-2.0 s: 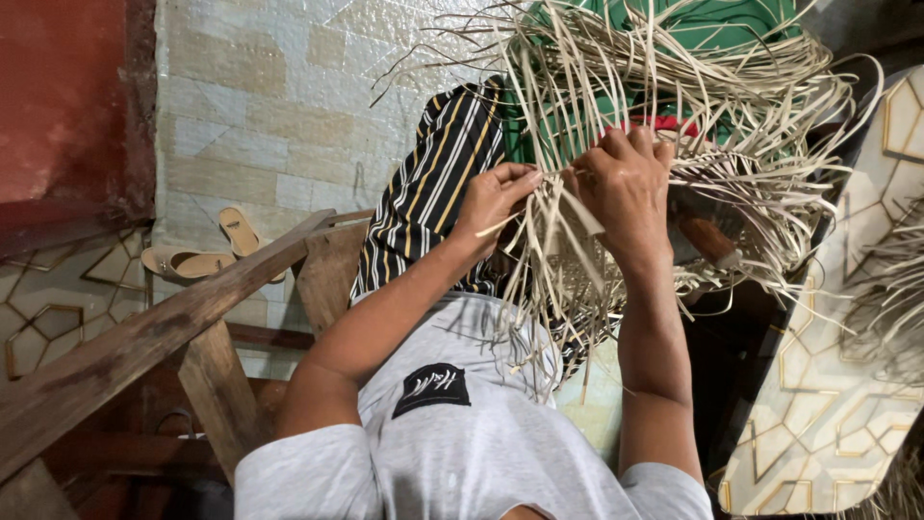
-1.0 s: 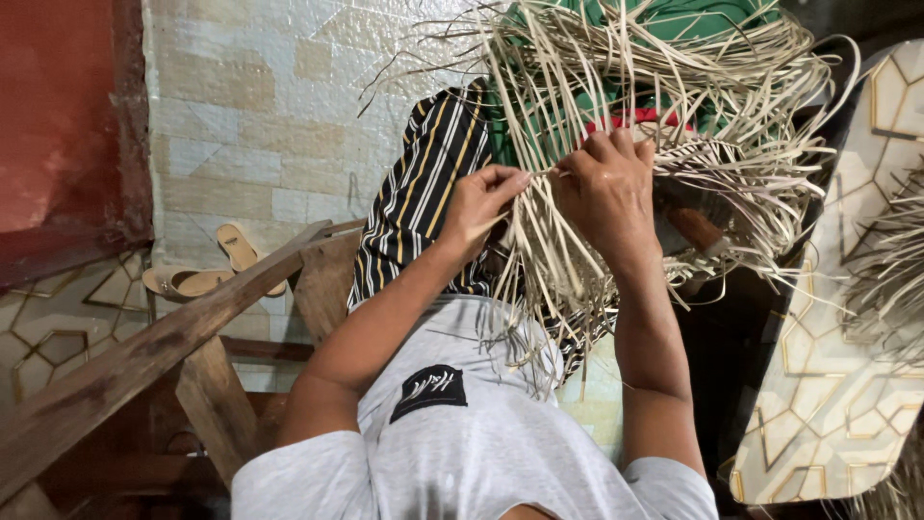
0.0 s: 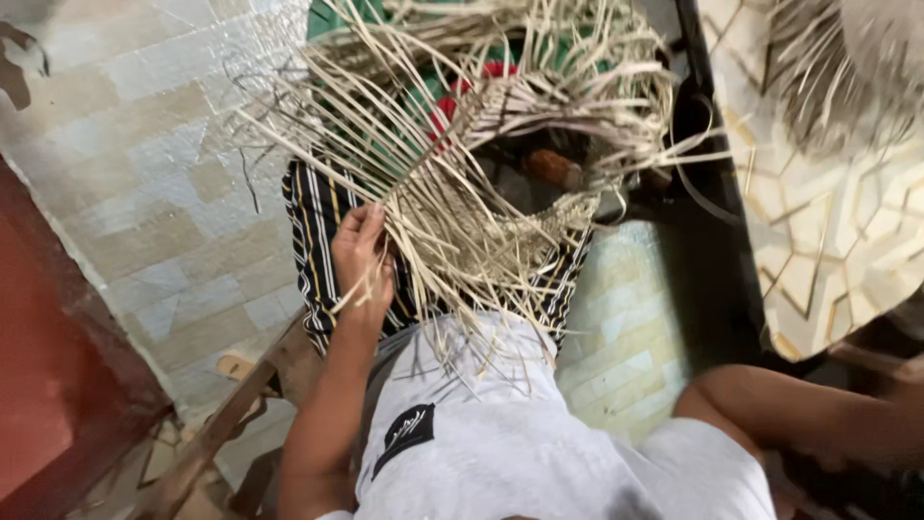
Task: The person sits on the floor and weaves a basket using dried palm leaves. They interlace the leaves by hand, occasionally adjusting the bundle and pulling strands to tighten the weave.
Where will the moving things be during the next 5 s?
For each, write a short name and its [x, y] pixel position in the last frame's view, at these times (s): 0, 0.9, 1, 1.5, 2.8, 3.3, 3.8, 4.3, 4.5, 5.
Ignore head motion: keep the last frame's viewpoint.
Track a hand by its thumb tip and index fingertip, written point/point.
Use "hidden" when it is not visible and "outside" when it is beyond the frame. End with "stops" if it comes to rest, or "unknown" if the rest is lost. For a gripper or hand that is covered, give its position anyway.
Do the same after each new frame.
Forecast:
partly woven palm leaf basket: [505, 166] [518, 169] [520, 167] [530, 160] [522, 151] stops
single dried palm leaf strip: hidden [531, 491] [527, 490] [476, 393] [512, 339] stops
right hand: [797, 465]/[693, 407] [510, 496]/[456, 468] [503, 496]/[451, 465] [491, 294]/[439, 269] [382, 222]/[376, 218] [384, 235]/[377, 230] [373, 212]/[367, 214] [389, 233]/[391, 232] [376, 212]/[373, 208] [395, 224]/[396, 226]

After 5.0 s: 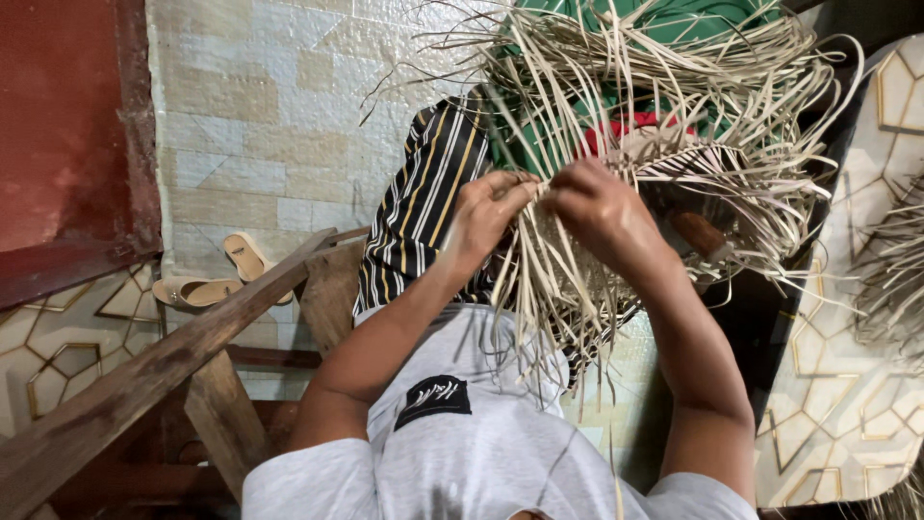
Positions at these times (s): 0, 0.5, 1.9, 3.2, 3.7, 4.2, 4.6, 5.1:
partly woven palm leaf basket: [653, 196] [651, 193] [651, 209] [663, 222] stops
single dried palm leaf strip: hidden hidden hidden [328, 249] [477, 317] [514, 336] [532, 345] [533, 337]
left hand: [540, 190]/[538, 190] [545, 194]/[539, 195] [544, 157]/[530, 194] [175, 159]/[188, 147] [235, 151]/[190, 134] [484, 330]/[478, 271] [516, 363]/[530, 343] [522, 377]/[545, 337]
right hand: [544, 206]/[544, 208] [529, 154]/[541, 156] [524, 288]/[571, 232] [575, 393]/[563, 386] [586, 372]/[580, 367] [562, 396]/[562, 397] [548, 387]/[536, 376] [545, 350]/[545, 348]

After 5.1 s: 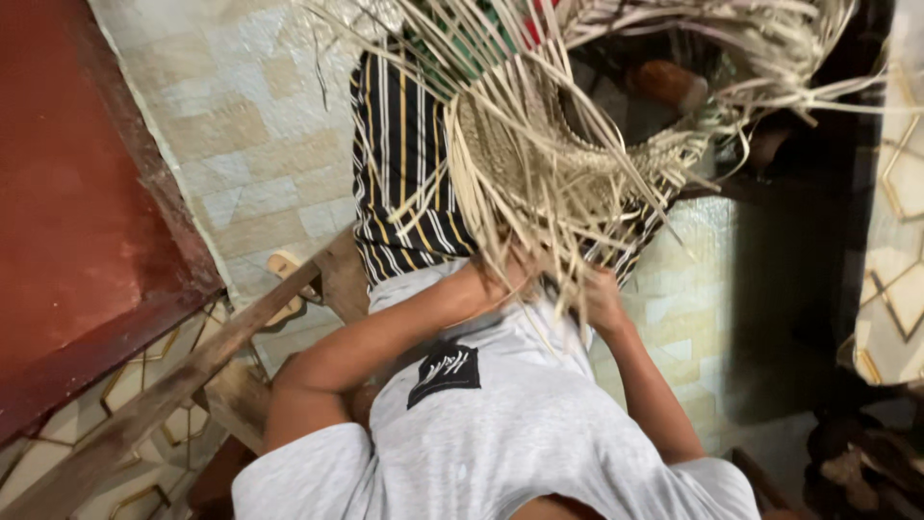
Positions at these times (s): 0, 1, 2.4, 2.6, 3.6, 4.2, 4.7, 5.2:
left hand: [530, 313]/[545, 266] [366, 226]/[370, 223] [367, 87]/[398, 76] [378, 83]/[409, 72] [414, 73]/[436, 79] [433, 74]/[451, 96] [452, 86]/[458, 102] [469, 95]/[458, 95]
right hand: [562, 279]/[564, 277] [676, 289]/[681, 286] [873, 168]/[871, 146] [908, 186]/[900, 162] unknown

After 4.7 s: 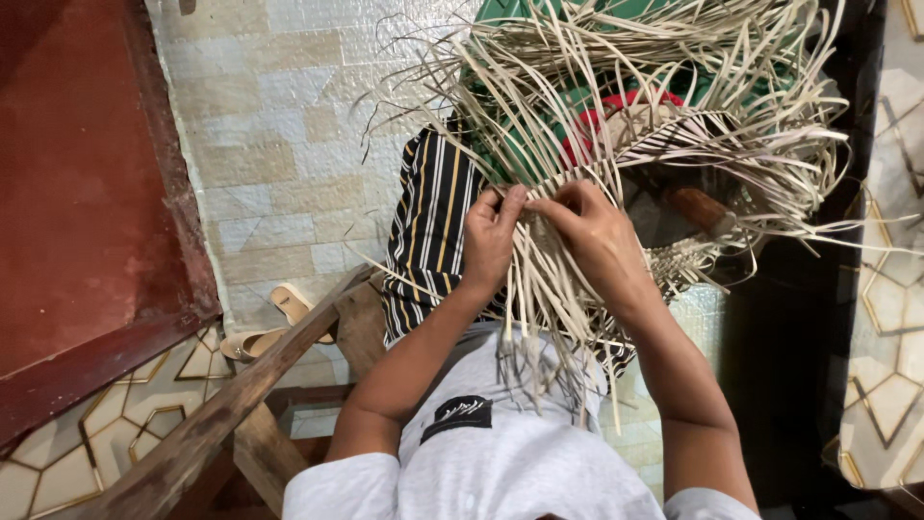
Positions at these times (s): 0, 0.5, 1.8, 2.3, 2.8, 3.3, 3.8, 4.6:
left hand: [522, 185]/[523, 197] [531, 191]/[518, 187] [628, 169]/[603, 165] [618, 167]/[593, 169] [614, 166]/[588, 174] [625, 165]/[577, 143] [616, 150]/[582, 152] [625, 165]/[592, 152]
right hand: [537, 226]/[529, 212] [531, 231]/[596, 163] [624, 159]/[616, 149] [608, 156]/[615, 145] [594, 169]/[600, 158] [460, 234]/[459, 239] [599, 167]/[599, 154] [655, 162]/[649, 153]

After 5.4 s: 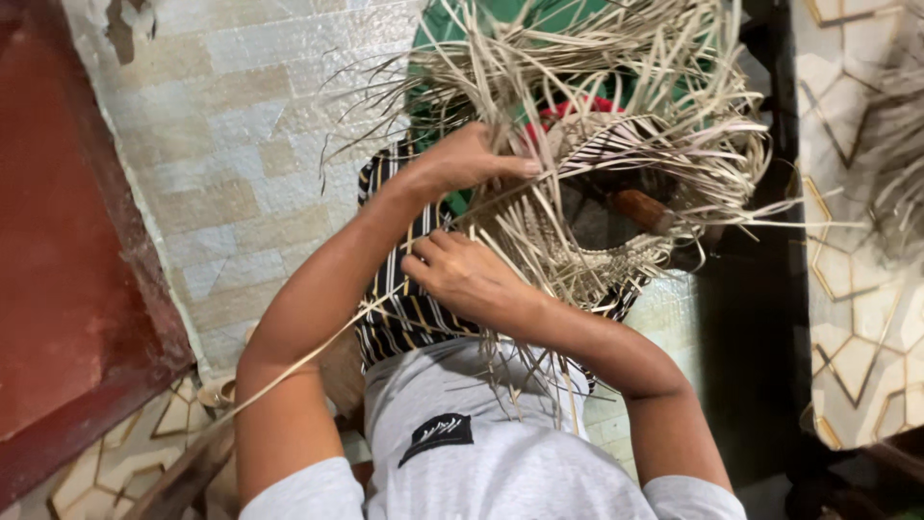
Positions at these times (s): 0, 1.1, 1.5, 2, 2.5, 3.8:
partly woven palm leaf basket: [595, 195] [576, 199] stops
left hand: [547, 172]/[517, 157] [448, 231]/[451, 224] [451, 215]/[455, 205] [459, 218]/[461, 210] [441, 215]/[446, 211] [452, 215]/[452, 216]
right hand: [423, 267]/[419, 267] [457, 247]/[446, 244] [474, 213]/[479, 208] [470, 215]/[477, 209] [465, 212]/[476, 210] [547, 146]/[541, 124]

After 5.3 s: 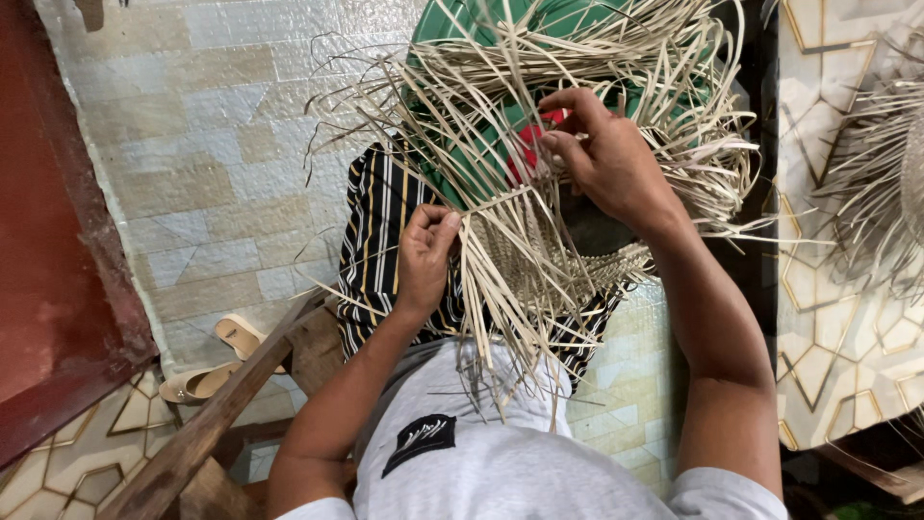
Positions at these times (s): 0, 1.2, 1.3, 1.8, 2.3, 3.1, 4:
left hand: [456, 217]/[454, 223] [445, 211]/[446, 211] [445, 212]/[447, 212] [447, 215]/[451, 211] [451, 233]/[458, 212] [456, 218]/[462, 209] [456, 215]/[453, 202]
right hand: [548, 139]/[543, 111] [544, 248]/[551, 189] [534, 241]/[515, 199] [534, 212]/[530, 162] [461, 219]/[466, 215] [465, 237]/[457, 233] [462, 229]/[458, 230]

